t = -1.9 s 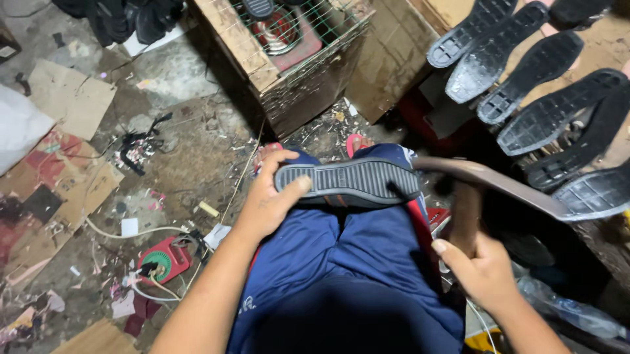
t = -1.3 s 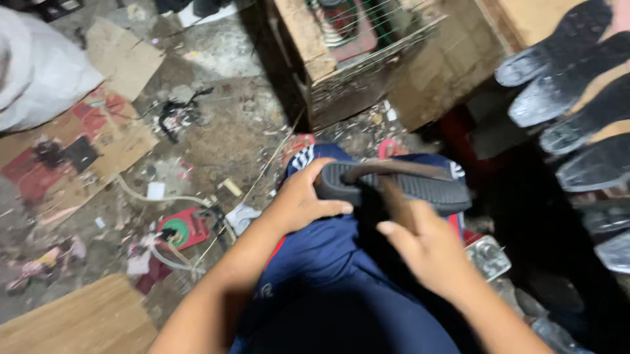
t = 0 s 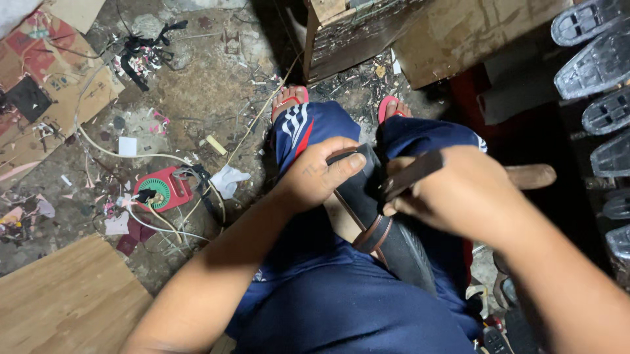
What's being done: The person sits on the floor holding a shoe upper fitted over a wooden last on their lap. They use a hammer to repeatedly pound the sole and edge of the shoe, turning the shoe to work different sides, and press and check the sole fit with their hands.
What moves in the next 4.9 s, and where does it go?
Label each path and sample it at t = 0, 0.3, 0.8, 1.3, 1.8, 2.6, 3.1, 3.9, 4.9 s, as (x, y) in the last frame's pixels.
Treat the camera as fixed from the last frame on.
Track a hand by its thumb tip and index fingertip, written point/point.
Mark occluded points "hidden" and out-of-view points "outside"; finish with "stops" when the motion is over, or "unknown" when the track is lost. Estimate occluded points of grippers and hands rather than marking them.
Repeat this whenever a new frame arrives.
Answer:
black shoe on wooden last: (379, 224) (384, 214) (370, 201) (381, 205) (365, 183) (386, 177) (394, 188) (390, 189) (380, 178)
cobbler's hammer with wooden handle: (433, 175) (457, 175) (433, 149) (450, 167) (421, 142) (450, 151) (457, 153) (462, 180) (452, 175)
left hand: (362, 162)/(366, 152) (369, 146)/(373, 141) (365, 149)/(367, 141) (374, 152)/(374, 148) (362, 141)/(364, 134) (384, 131)/(385, 133) (395, 134)/(393, 138) (392, 134)/(388, 133) (381, 124)/(383, 128)
right hand: (393, 202)/(395, 181) (405, 194)/(423, 190) (384, 179)/(410, 172) (408, 196)/(430, 189) (390, 178)/(403, 170) (411, 173)/(427, 175) (423, 174)/(435, 172) (434, 188)/(438, 193) (414, 181)/(434, 181)

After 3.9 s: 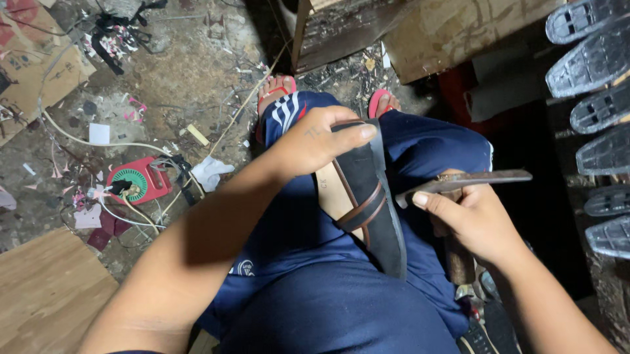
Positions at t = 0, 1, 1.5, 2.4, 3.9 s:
black shoe on wooden last: (366, 202) (355, 186) (353, 186) (347, 166) (334, 155)
cobbler's hammer with wooden handle: (453, 192) (442, 186) (438, 167) (400, 180) (404, 116)
left hand: (370, 133)/(366, 132) (357, 120)/(360, 125) (356, 117)/(357, 123) (351, 99)/(355, 114) (328, 98)/(333, 103)
right hand: (419, 201)/(423, 206) (396, 192)/(420, 193) (382, 175)/(404, 177) (375, 166)/(387, 155) (357, 131)/(388, 124)

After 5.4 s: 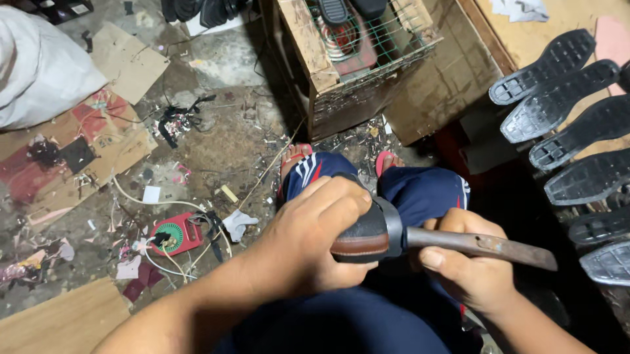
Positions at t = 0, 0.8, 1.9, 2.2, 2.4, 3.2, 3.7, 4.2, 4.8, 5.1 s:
black shoe on wooden last: (364, 228) (337, 220) (335, 169) (340, 165) (342, 168) (363, 171) (384, 245) (386, 232) (381, 226) (381, 223)
cobbler's hammer with wooden handle: (471, 248) (443, 298) (413, 224) (416, 211) (416, 200) (433, 250) (465, 252) (452, 227) (452, 220) (425, 197)
left hand: (367, 264)/(370, 207) (316, 248)/(334, 220) (325, 209)/(320, 175) (331, 206)/(324, 172) (333, 209)/(326, 173) (357, 240)/(351, 183) (368, 179)/(370, 175) (370, 171)/(375, 170) (360, 165)/(369, 169) (365, 163)/(377, 171)
right hand: (429, 255)/(453, 258) (380, 305)/(405, 301) (368, 236)/(385, 242) (373, 221)/(389, 228) (383, 206)/(395, 213) (388, 258)/(417, 234) (448, 259)/(445, 262) (423, 249)/(428, 247) (428, 229)/(431, 235) (397, 222)/(415, 218)

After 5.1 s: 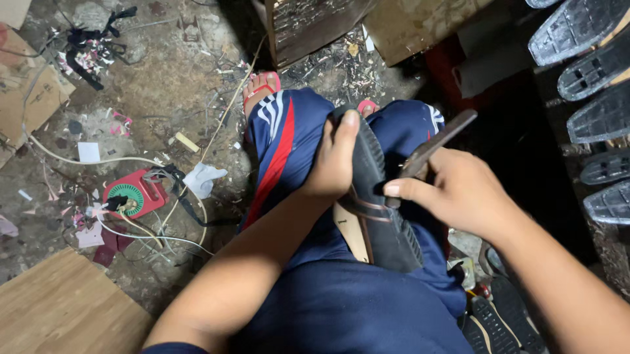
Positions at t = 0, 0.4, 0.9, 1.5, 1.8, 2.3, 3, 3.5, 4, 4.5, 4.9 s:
black shoe on wooden last: (372, 195) (371, 194) (365, 184) (360, 185) (357, 182) (354, 174) (362, 177) (394, 216) (426, 219) (409, 211) (394, 231)
cobbler's hammer with wooden handle: (429, 159) (459, 206) (435, 157) (440, 163) (422, 126) (436, 167) (415, 93) (514, 187) (551, 209) (583, 222) (590, 214)
left hand: (350, 115)/(365, 123) (342, 114)/(364, 113) (333, 105)/(363, 107) (323, 109)/(329, 101) (324, 107)/(329, 104) (315, 99)/(333, 96) (328, 97)/(333, 91) (430, 254)/(378, 153) (437, 267)/(441, 153) (414, 252)/(429, 166) (409, 264)/(419, 202)
right hand: (393, 195)/(415, 185) (414, 210)/(432, 211) (389, 169)/(407, 171) (400, 172)/(409, 173) (380, 144)/(394, 145) (391, 176)/(410, 175) (365, 122)/(392, 122) (454, 205)/(472, 193) (527, 227)/(508, 210) (478, 224)/(504, 205) (548, 227)/(543, 208)

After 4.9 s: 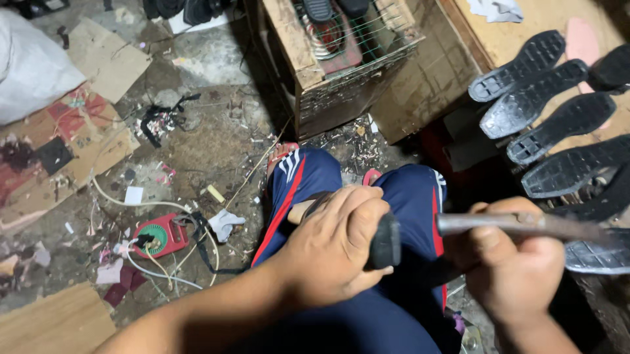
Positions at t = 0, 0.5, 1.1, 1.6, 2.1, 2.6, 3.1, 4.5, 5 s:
black shoe on wooden last: (369, 236) (365, 246) (367, 221) (363, 218) (352, 207) (351, 205) (360, 213) (371, 187) (377, 189)
cobbler's hammer with wooden handle: (512, 226) (475, 253) (481, 281) (467, 257) (453, 245) (436, 219) (447, 195) (415, 238) (390, 206)
left hand: (385, 271)/(383, 207) (361, 278)/(377, 210) (397, 283)/(407, 234) (394, 278)/(406, 232) (367, 253)/(364, 191) (368, 251)/(361, 190) (347, 174)/(327, 156) (340, 179)/(333, 164) (342, 178)/(338, 168)
right hand: (483, 235)/(484, 227) (447, 270)/(452, 260) (444, 291)/(458, 290) (428, 270)/(440, 267) (416, 253)/(429, 252) (399, 235)/(415, 233) (411, 208)/(420, 209) (406, 269)/(412, 251) (398, 248)/(410, 240)

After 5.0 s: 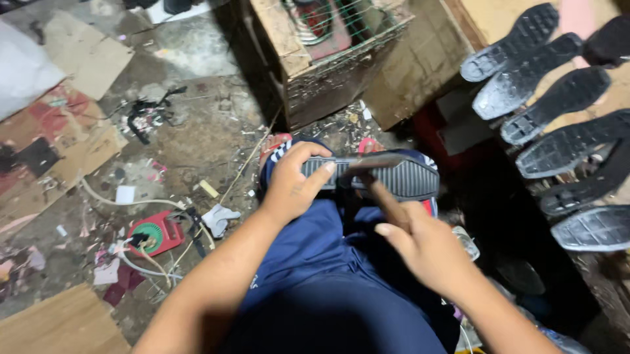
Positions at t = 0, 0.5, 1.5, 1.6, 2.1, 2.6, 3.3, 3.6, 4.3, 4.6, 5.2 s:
cobbler's hammer with wooden handle: (384, 195) (422, 184) (414, 187) (473, 186) (423, 207) (446, 184) (466, 217) (429, 236) (446, 216) (435, 240) (493, 229)
left hand: (331, 167)/(327, 157) (330, 161)/(325, 151) (348, 206)/(348, 168) (349, 205)/(348, 167) (367, 208)/(375, 155) (363, 208)/(374, 165) (362, 209)/(371, 165) (362, 206)/(372, 165) (385, 200)/(425, 160) (384, 198)/(422, 166) (382, 200)/(421, 170)
right hand: (394, 239)/(406, 230) (424, 233)/(432, 224) (408, 222)/(424, 213) (440, 228)/(449, 216) (424, 246)/(431, 227) (446, 234)/(453, 230) (453, 252)/(462, 247) (429, 257)/(444, 254) (447, 262)/(450, 246) (431, 261)/(445, 266) (473, 268)/(481, 265)

